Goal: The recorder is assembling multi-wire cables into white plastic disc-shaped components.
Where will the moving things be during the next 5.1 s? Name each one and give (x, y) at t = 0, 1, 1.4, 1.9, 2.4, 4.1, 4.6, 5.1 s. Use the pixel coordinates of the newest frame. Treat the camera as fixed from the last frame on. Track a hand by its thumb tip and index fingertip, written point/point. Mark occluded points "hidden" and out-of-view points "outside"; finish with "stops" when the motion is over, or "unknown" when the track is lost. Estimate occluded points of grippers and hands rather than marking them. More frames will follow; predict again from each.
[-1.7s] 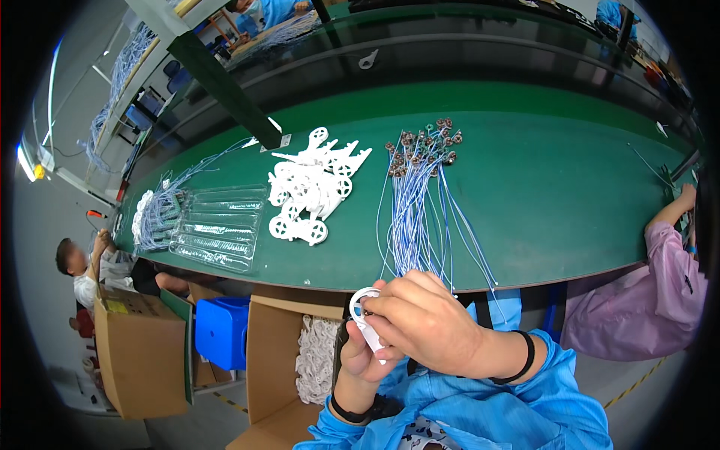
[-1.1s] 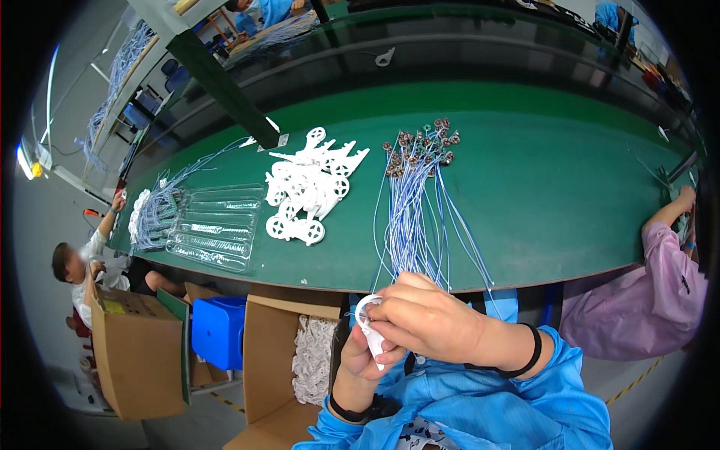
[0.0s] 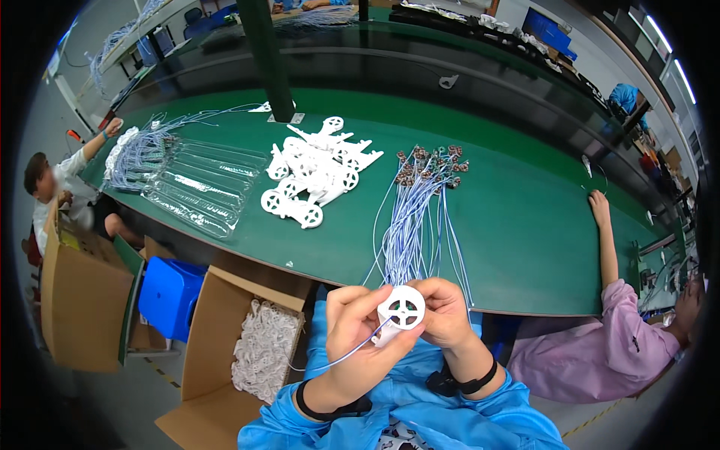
white plastic disc component with cable: (401, 312) (409, 311) (417, 307) (416, 294) (403, 281) (447, 89) stops
white plastic disc component with cable: hidden hidden (317, 99) (317, 99) (317, 99) (317, 99) (361, 90) (457, 112)
left hand: (415, 329)/(386, 287) (424, 332)/(404, 291) (426, 329)/(411, 289) (426, 316)/(407, 276) (420, 306)/(396, 264) unknown
right hand: (417, 318)/(404, 296) (425, 314)/(409, 301) (429, 309)/(417, 304) (420, 297)/(419, 292) (413, 287)/(409, 282) (422, 112)/(427, 96) (376, 109)/(374, 98) (439, 110)/(442, 98)

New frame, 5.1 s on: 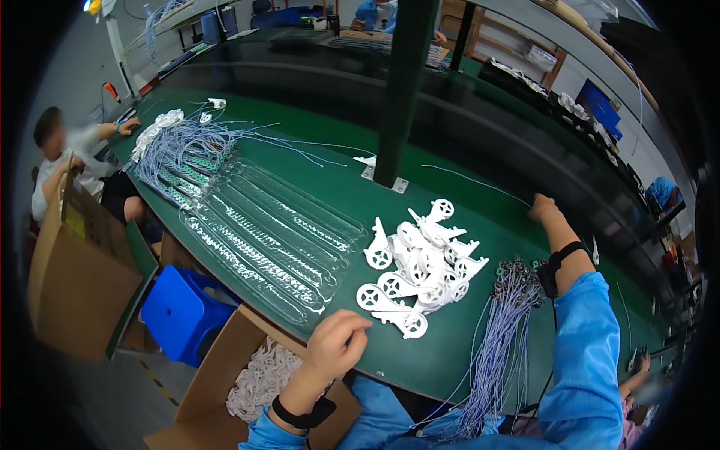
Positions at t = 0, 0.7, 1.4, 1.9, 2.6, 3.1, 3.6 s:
white plastic disc component with cable: (548, 217) (586, 244) stops
white plastic disc component with cable: (368, 161) (369, 158) (371, 143) (444, 156) (470, 166) stops
white plastic disc component: hidden hidden hidden hidden (408, 323) (414, 333) (426, 362)
left hand: (359, 328)/(366, 323) (357, 336)/(361, 327) (339, 332)/(352, 323) (293, 285)/(305, 280) (364, 379)/(365, 377) (387, 341)/(388, 333) (405, 373)/(402, 356)
right hand: (530, 207)/(533, 193) (380, 154)/(378, 152) (386, 143)/(384, 143) (452, 151)/(453, 147) (543, 289)/(545, 285) (529, 365)/(530, 366) (536, 306)/(539, 296)

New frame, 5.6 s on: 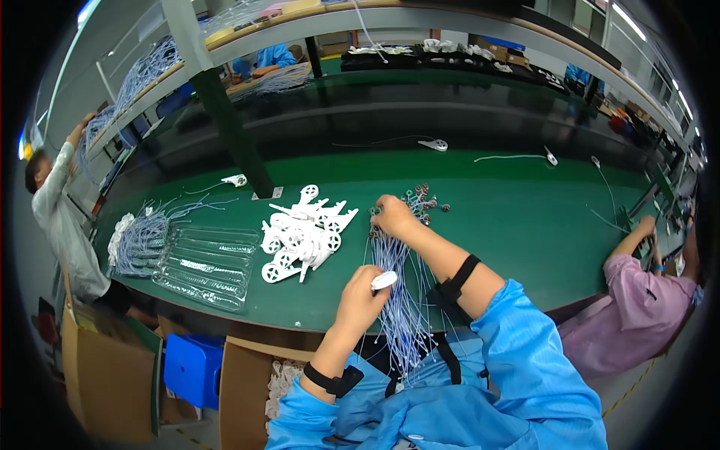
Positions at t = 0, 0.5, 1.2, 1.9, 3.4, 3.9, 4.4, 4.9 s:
white plastic disc component: (384, 280) (393, 288) (363, 302) (350, 358) (382, 389) (310, 353) (352, 357) (356, 354)
blue-white cable with round circuit board: hidden (375, 228) (425, 112) (478, 245) (401, 414) (388, 395) (403, 402) (380, 359)
left hand: (384, 282)/(377, 277) (393, 291)/(387, 287) (370, 302)/(372, 294) (363, 351)/(379, 354) (399, 396)/(400, 398) (289, 342)/(333, 334) (339, 357)/(364, 339) (342, 351)/(356, 337)
right hand: (375, 221)/(380, 210) (383, 216)/(375, 200) (456, 99)/(451, 90) (543, 143)/(520, 86) (390, 361)/(384, 366) (368, 358)/(361, 349) (361, 368)/(369, 357) (364, 360)/(369, 343)

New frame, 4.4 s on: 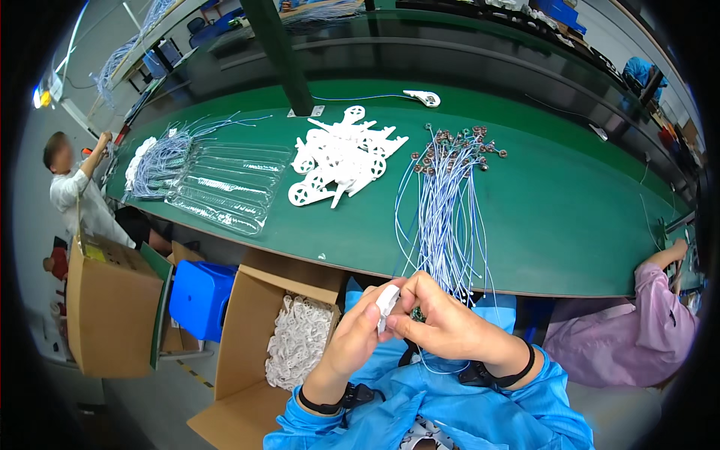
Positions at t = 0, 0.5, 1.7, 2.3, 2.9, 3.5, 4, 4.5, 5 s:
white plastic disc component: (386, 304) (389, 300) (366, 324) (305, 317) (353, 327) (356, 310) (357, 310) (358, 326) (361, 326)
blue-white cable with round circuit board: (433, 368) (417, 311) (340, 290) (354, 310) (359, 331) (360, 314) (359, 313) (365, 331) (361, 326)
left hand: (369, 302)/(400, 284) (372, 294)/(391, 279) (274, 302)/(310, 295) (282, 330)/(323, 286) (337, 360)/(358, 294) (337, 326)/(377, 284) (348, 325)/(356, 286) (360, 351)/(360, 298) (345, 346)/(361, 294)
right hand: (393, 319)/(403, 306) (397, 310)/(407, 289) (362, 346)/(369, 306) (391, 293)/(379, 263) (368, 344)/(368, 326) (372, 330)/(367, 310) (373, 333)/(363, 309) (373, 344)/(369, 323) (391, 344)/(372, 329)

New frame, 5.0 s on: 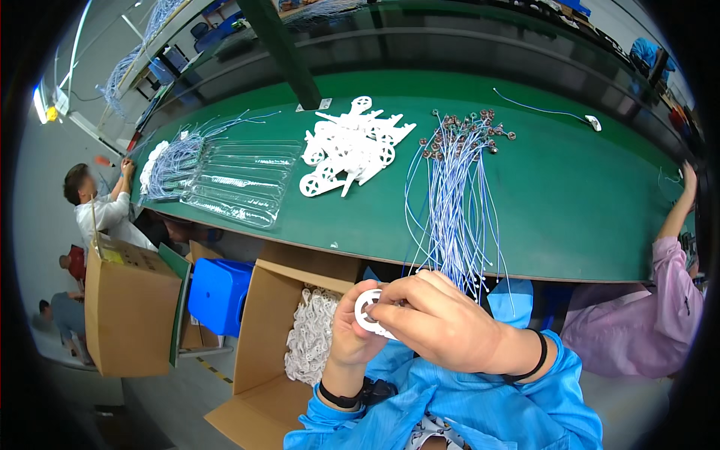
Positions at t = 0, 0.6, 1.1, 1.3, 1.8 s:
white plastic disc component: (370, 313) (373, 313) (377, 312) (384, 307) (391, 315)
blue-white cable with round circuit board: (370, 313) (374, 314) (378, 311) (381, 309) (387, 303)
left hand: (354, 334)/(371, 281) (359, 341)/(373, 287) (367, 336)/(380, 283) (368, 318)/(388, 273) (358, 313)/(399, 273)
right hand: (399, 331)/(379, 314) (396, 332)/(380, 311) (401, 331)/(382, 313) (403, 321)/(384, 302) (411, 311)/(394, 290)

